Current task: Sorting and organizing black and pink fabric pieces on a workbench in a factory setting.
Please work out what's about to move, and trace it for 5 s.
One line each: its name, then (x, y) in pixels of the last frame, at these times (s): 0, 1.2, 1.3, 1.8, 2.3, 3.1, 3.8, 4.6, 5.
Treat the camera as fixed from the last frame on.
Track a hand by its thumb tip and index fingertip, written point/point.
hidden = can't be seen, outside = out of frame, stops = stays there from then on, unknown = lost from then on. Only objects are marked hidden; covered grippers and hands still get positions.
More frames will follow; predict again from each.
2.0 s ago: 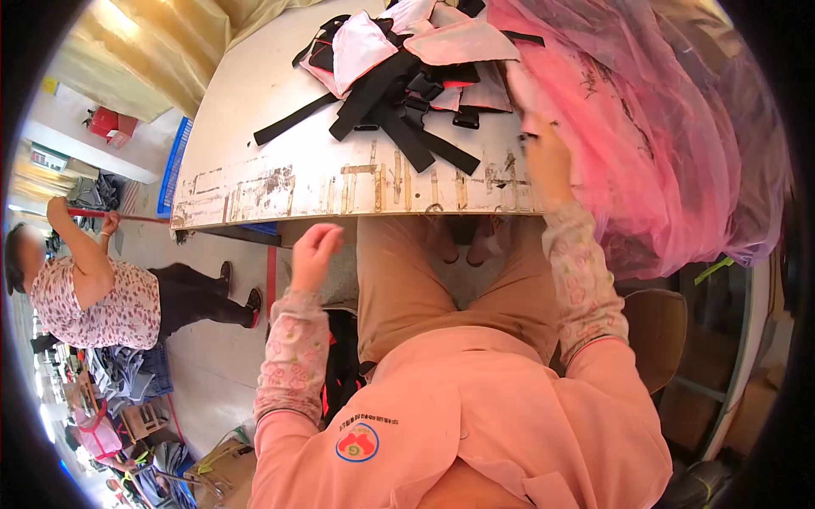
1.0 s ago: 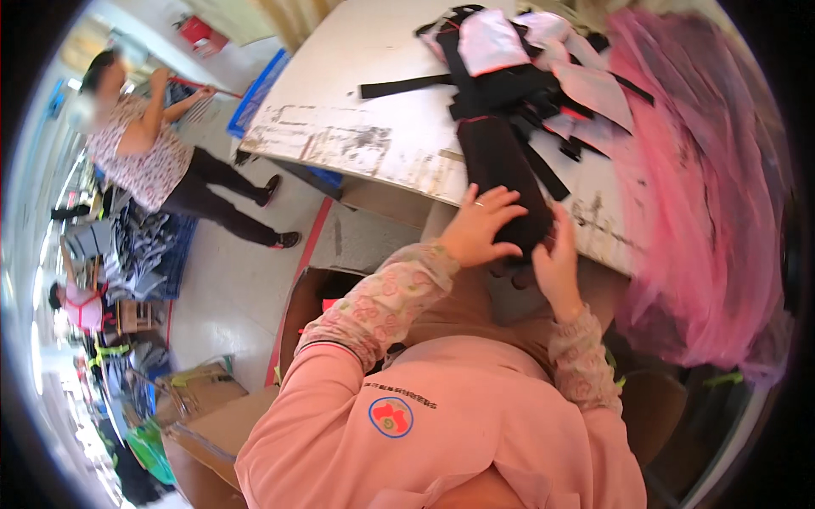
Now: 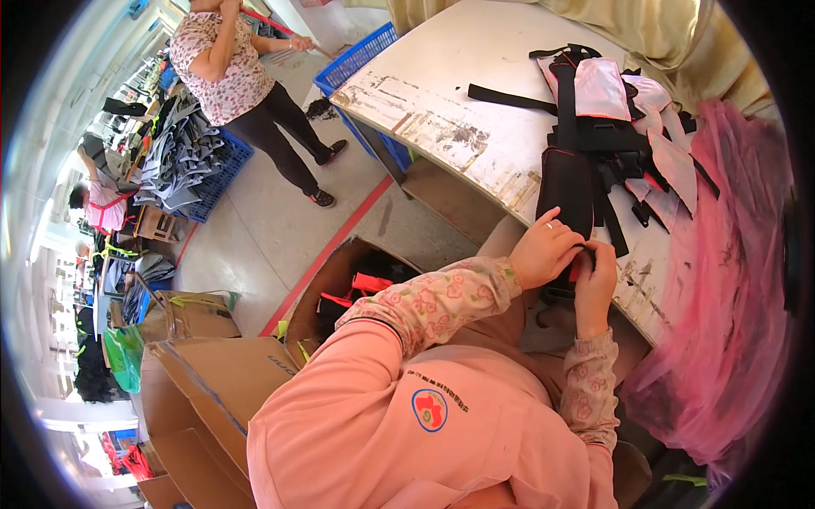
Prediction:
black and pink padded fabric piece with strap and buckle: (565, 210) (596, 238) (596, 235) (594, 233) (606, 257) (567, 228) (565, 227) (587, 241) (570, 244)
left hand: (574, 253)/(581, 244) (567, 241)/(583, 249) (565, 236)/(580, 245) (575, 231)/(593, 244) (588, 264)/(587, 265) (555, 220)/(575, 226) (546, 224)/(565, 214) (547, 221)/(563, 216) (563, 242)/(575, 250)
right hand: (587, 255)/(589, 246) (611, 259)/(608, 257) (615, 256)/(606, 246) (616, 255)/(603, 239) (629, 264)/(620, 256) (619, 259)/(610, 256) (618, 239)/(601, 238) (627, 257)/(607, 235) (609, 258)/(591, 261)

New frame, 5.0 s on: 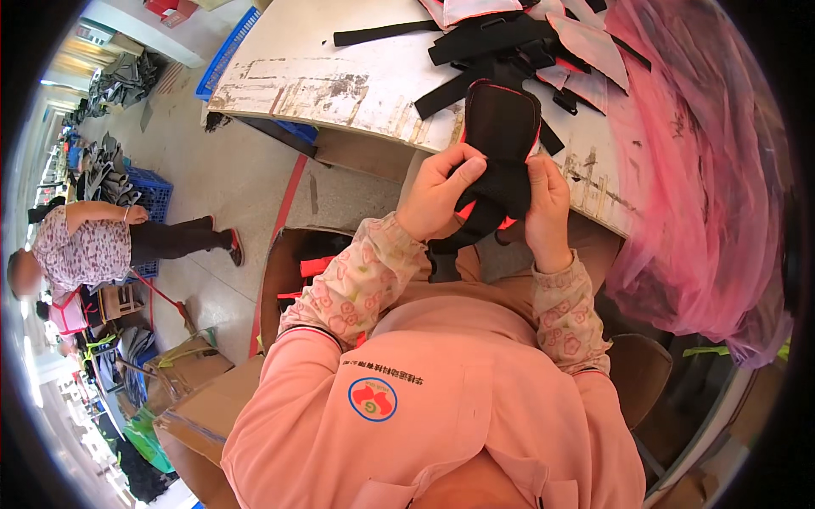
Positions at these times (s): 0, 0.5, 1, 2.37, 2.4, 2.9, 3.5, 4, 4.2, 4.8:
black and pink padded fabric piece with strap and buckle: (498, 155) (499, 119) (494, 128) (376, 103) (370, 103) (263, 168) (326, 303) hidden hidden hidden
black and pink padded fabric piece with strap and buckle: (590, 46) (590, 46) (590, 46) (590, 46) (590, 46) (590, 46) (590, 46) (591, 20) (633, 55) (566, 127)
left hand: (474, 160)/(493, 164) (480, 134)/(483, 150) (479, 143)/(471, 139) (337, 62)/(332, 78) (329, 62)/(325, 79) (201, 135)/(203, 147) (262, 317)/(263, 323) (329, 177)/(328, 176) (401, 145)/(401, 142) (546, 193)/(552, 162)
right hand: (537, 160)/(518, 170) (507, 177)/(484, 169) (482, 179)/(502, 153) (424, 221)/(434, 233) (423, 224)/(433, 237) (404, 278)/(413, 264) (517, 66)/(528, 50) (599, 56)/(606, 41) (673, 63)/(677, 48) (588, 130)/(598, 114)

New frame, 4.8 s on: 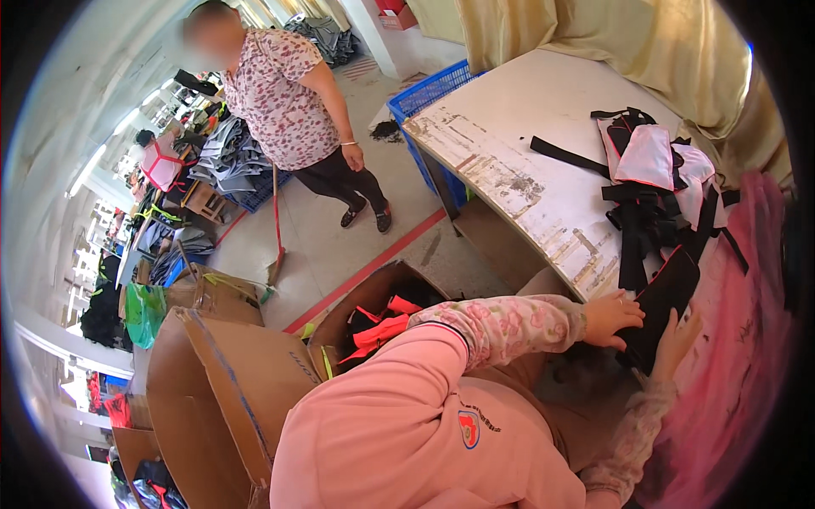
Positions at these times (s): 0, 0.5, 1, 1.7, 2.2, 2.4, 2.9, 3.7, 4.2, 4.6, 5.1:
black and pink padded fabric piece with strap and buckle: (662, 303) (658, 299) (659, 300) (670, 315) (656, 316) (657, 321) (663, 316) (649, 313) (653, 322) (646, 322) (643, 319)
left hand: (622, 349)/(638, 326) (630, 363)/(649, 331) (629, 350)/(637, 339) (626, 321)/(635, 297) (634, 318)/(647, 318) (640, 315)/(656, 323) (654, 278)/(666, 295) (621, 282)/(635, 292) (620, 284)/(620, 295) (622, 288)/(628, 299) (626, 287)/(637, 292)
right hand: (677, 312)/(690, 301) (628, 361)/(653, 334) (638, 355)/(643, 345) (651, 345)/(657, 335) (662, 345)/(661, 347) (674, 345)/(674, 342) (672, 344)/(663, 313) (661, 339)/(658, 329) (678, 351)/(671, 333) (668, 354)/(654, 347) (667, 340)/(658, 329)

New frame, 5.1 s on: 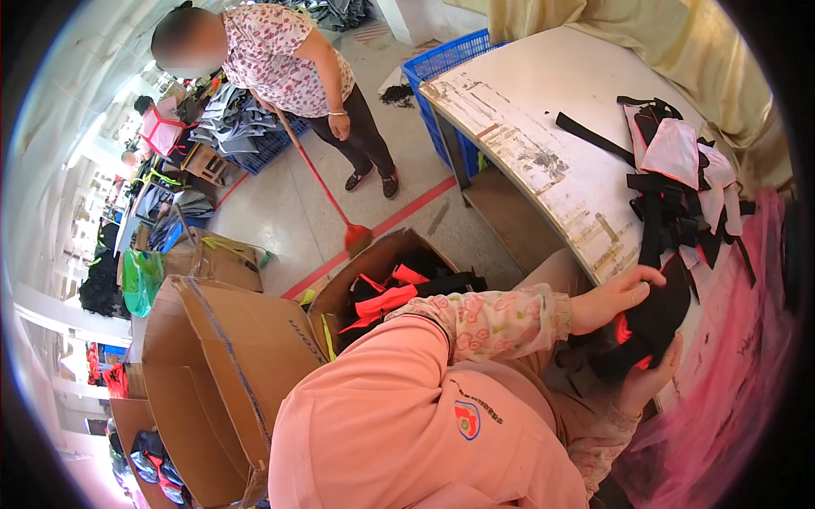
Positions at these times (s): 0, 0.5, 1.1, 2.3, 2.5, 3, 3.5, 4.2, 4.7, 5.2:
black and pink padded fabric piece with strap and buckle: (655, 316) (627, 292) (620, 265) (525, 155) (459, 140) (350, 259) (398, 312) hidden hidden hidden
black and pink padded fabric piece with white backing and strap: (671, 151) (671, 151) (671, 151) (671, 151) (671, 151) (671, 151) (671, 151) (671, 151) (668, 146) (612, 197)
left hand: (650, 284)/(659, 289) (643, 303)/(641, 310) (641, 271)/(642, 263) (543, 114)/(530, 124) (459, 98)/(440, 105) (312, 229)/(307, 226) (349, 264)/(347, 268) (589, 213)/(588, 210) (640, 164)/(637, 155) (589, 228)/(598, 231)
right hand: (678, 341)/(670, 328) (659, 315)/(651, 307) (614, 306)/(634, 297) (562, 276)/(553, 296) (529, 317)/(525, 338) (485, 316)/(486, 294) (677, 244)/(702, 233) (679, 281)/(686, 270) (665, 297)/(679, 287) (671, 295)/(683, 284)

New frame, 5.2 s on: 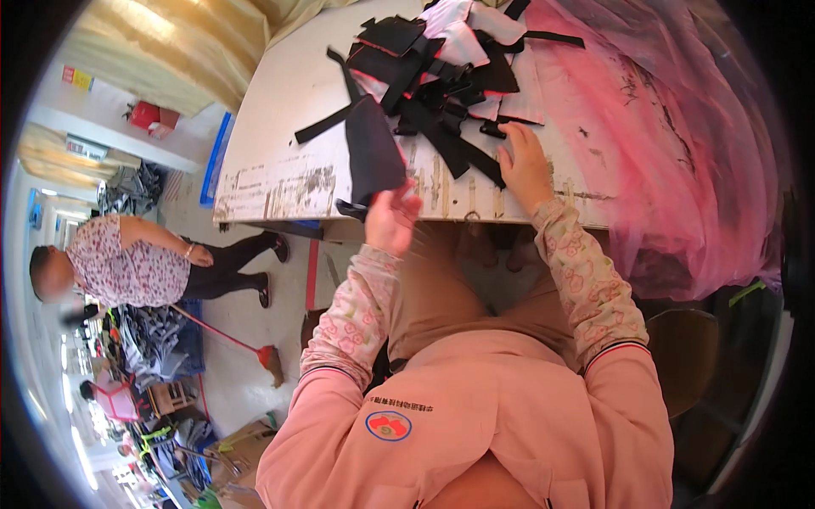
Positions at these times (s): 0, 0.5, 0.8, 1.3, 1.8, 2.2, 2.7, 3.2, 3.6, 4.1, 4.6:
black and pink padded fabric piece with white backing and strap: (373, 150) (382, 186) (382, 176) (384, 175) (394, 177) (400, 178) (391, 209) (427, 187) (442, 175) (424, 178) (403, 176)
left hand: (388, 188)/(398, 180) (381, 244)/(386, 239) (415, 229)/(401, 204) (408, 214)/(405, 210) (396, 222)/(396, 214) (389, 215)/(406, 209) (360, 226)/(399, 213) (427, 238)/(439, 213) (423, 223)/(435, 215) (392, 211)/(405, 205) (364, 199)/(381, 178)
right hand: (504, 149)/(503, 130) (434, 229)/(430, 197) (425, 212)/(425, 200) (427, 202)/(428, 193) (425, 199)/(424, 193) (435, 194)/(434, 189) (442, 192)/(439, 188) (497, 175)/(489, 169) (501, 175)/(494, 172) (487, 187)/(480, 181) (479, 173)/(472, 168)

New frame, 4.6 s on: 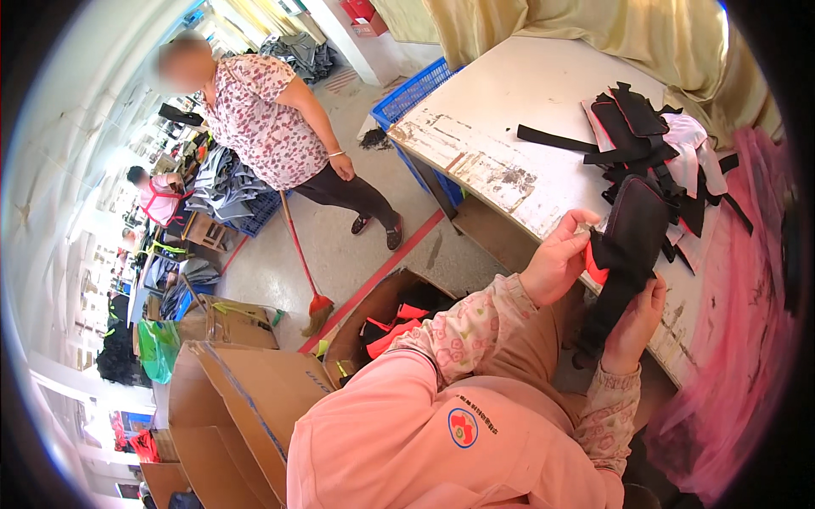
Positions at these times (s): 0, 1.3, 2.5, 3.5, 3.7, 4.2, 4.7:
black and pink padded fabric piece with white backing and strap: (629, 239) (604, 251) (615, 250) (586, 245) (583, 240) (588, 269) (568, 210)
left hand: (582, 229)/(602, 224) (576, 220)/(605, 235) (589, 213)/(617, 224) (578, 230)/(580, 238) (572, 232)/(570, 226) (588, 259)/(587, 258) (569, 175)/(558, 182)
right hand: (652, 276)/(650, 269) (634, 276)/(633, 263) (654, 267)/(641, 251) (586, 289)/(581, 296) (585, 283)/(585, 286) (573, 291)/(594, 287) (563, 263)/(566, 279)

